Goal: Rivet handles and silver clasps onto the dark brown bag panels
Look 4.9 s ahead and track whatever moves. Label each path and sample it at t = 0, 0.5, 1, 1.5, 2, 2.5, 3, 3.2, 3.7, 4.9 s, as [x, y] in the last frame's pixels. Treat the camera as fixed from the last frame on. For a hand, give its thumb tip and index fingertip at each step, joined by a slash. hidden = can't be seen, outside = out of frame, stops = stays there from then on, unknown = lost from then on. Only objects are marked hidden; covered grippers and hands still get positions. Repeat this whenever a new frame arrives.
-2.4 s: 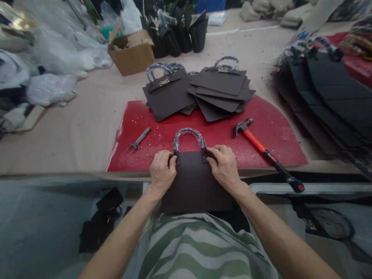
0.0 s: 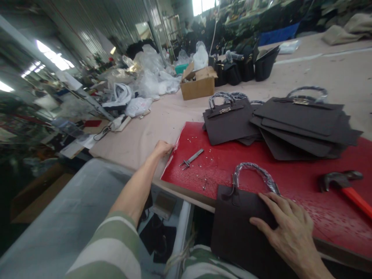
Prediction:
dark brown bag panel with wrapped handle: [250, 231] [247, 225] [249, 230] [243, 231] [244, 229] [241, 227] [242, 229] [242, 230] [241, 231] [255, 238]
red-handled claw hammer: [365, 207] [365, 207] [365, 207] [365, 207] [365, 207] [365, 207] [365, 207] [365, 207] [365, 207] outside
flat dark metal punch: hidden [171, 149] [169, 154] [163, 152] [212, 179] [240, 198] [242, 199] [244, 202] [242, 201] [254, 203]
left hand: [175, 146]/[170, 150] [176, 148]/[168, 151] [172, 154]/[167, 154] [166, 151]/[164, 152] [215, 179]/[208, 173] [243, 202]/[238, 195] [245, 202]/[241, 195] [247, 205]/[246, 199] [248, 206]/[250, 203] [253, 209]/[258, 207]
right hand: [254, 212]/[259, 195] [254, 213]/[260, 195] [253, 212]/[259, 195] [250, 217]/[258, 197] [249, 218]/[258, 197] [251, 217]/[258, 198] [251, 218]/[259, 198] [250, 218]/[258, 197] [251, 218]/[258, 197] outside

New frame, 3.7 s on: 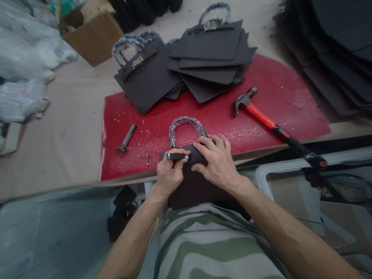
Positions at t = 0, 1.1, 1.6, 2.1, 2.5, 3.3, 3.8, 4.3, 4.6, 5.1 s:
dark brown bag panel with wrapped handle: [192, 177] [202, 176] [202, 176] [202, 176] [202, 176] [200, 177] [195, 174] stops
red-handled claw hammer: [275, 127] [273, 125] [343, 137] [288, 162] [264, 174] [257, 132] stops
flat dark metal punch: [177, 157] [186, 153] [188, 152] [188, 152] [188, 155] [183, 159] [175, 159] [177, 160] [179, 159] [180, 158]
right hand: [193, 165]/[194, 144] [275, 134]/[275, 132] [310, 154]/[300, 167] unknown

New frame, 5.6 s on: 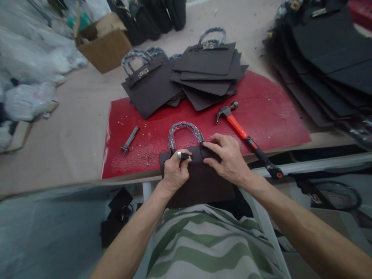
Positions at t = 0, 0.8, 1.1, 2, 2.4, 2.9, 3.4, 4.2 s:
red-handled claw hammer: [247, 138] [261, 143] [251, 174] [263, 148] [241, 141] stops
flat dark metal punch: [184, 156] [186, 156] [185, 157] [185, 157] [186, 157] [115, 142] [88, 143] [91, 147]
left hand: [187, 157]/[190, 155] [189, 157]/[192, 154] [189, 158]/[192, 154] [189, 158]/[191, 154] [189, 159]/[191, 154] [128, 142]/[124, 142] [100, 147]/[93, 152] [131, 142]/[129, 143]
right hand: [207, 156]/[206, 143] [256, 142]/[257, 150] [248, 177]/[262, 191] [254, 154]/[263, 163] [220, 151]/[222, 137] [196, 163]/[196, 145] [196, 162]/[195, 145] [197, 158]/[197, 144]

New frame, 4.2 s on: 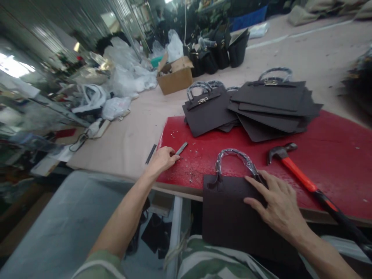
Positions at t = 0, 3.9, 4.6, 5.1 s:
dark brown bag panel with wrapped handle: [244, 215] [236, 212] [243, 217] [244, 215]

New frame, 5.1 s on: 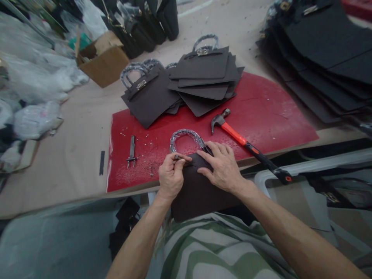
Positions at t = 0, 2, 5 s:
red-handled claw hammer: [246, 144] [259, 170] [259, 140]
thin round metal punch: [182, 158] [191, 161] hidden
left hand: [182, 158]/[182, 158] [191, 164]/[194, 162] unknown
right hand: [199, 168]/[198, 152] [245, 189]/[258, 198] [210, 151]/[209, 140]

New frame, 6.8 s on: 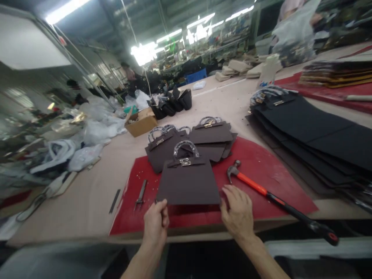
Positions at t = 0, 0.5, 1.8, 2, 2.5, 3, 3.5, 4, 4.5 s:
thin round metal punch: [157, 202] [169, 269] [164, 240] [165, 243] [167, 241] [165, 241] [166, 237] [151, 216] [152, 183]
dark brown bag panel with silver clasp: [188, 183] [202, 228] [207, 243] [208, 246] [209, 244] [209, 244] [209, 238] [212, 234] [213, 233]
left hand: [166, 197]/[161, 207] [177, 269]/outside [170, 241]/[169, 242] [173, 240]/[168, 258] [173, 240]/[168, 257] [171, 238]/[167, 254] [172, 234]/[168, 250] [152, 218]/[155, 224] [151, 188]/[152, 186]
right hand: [223, 198]/[222, 188] [204, 213]/[200, 199] [177, 231]/[183, 204] [177, 231]/[183, 206] [179, 230]/[183, 205] [177, 225]/[182, 202] [177, 225]/[181, 201] [175, 221]/[181, 199] [176, 220]/[181, 198]

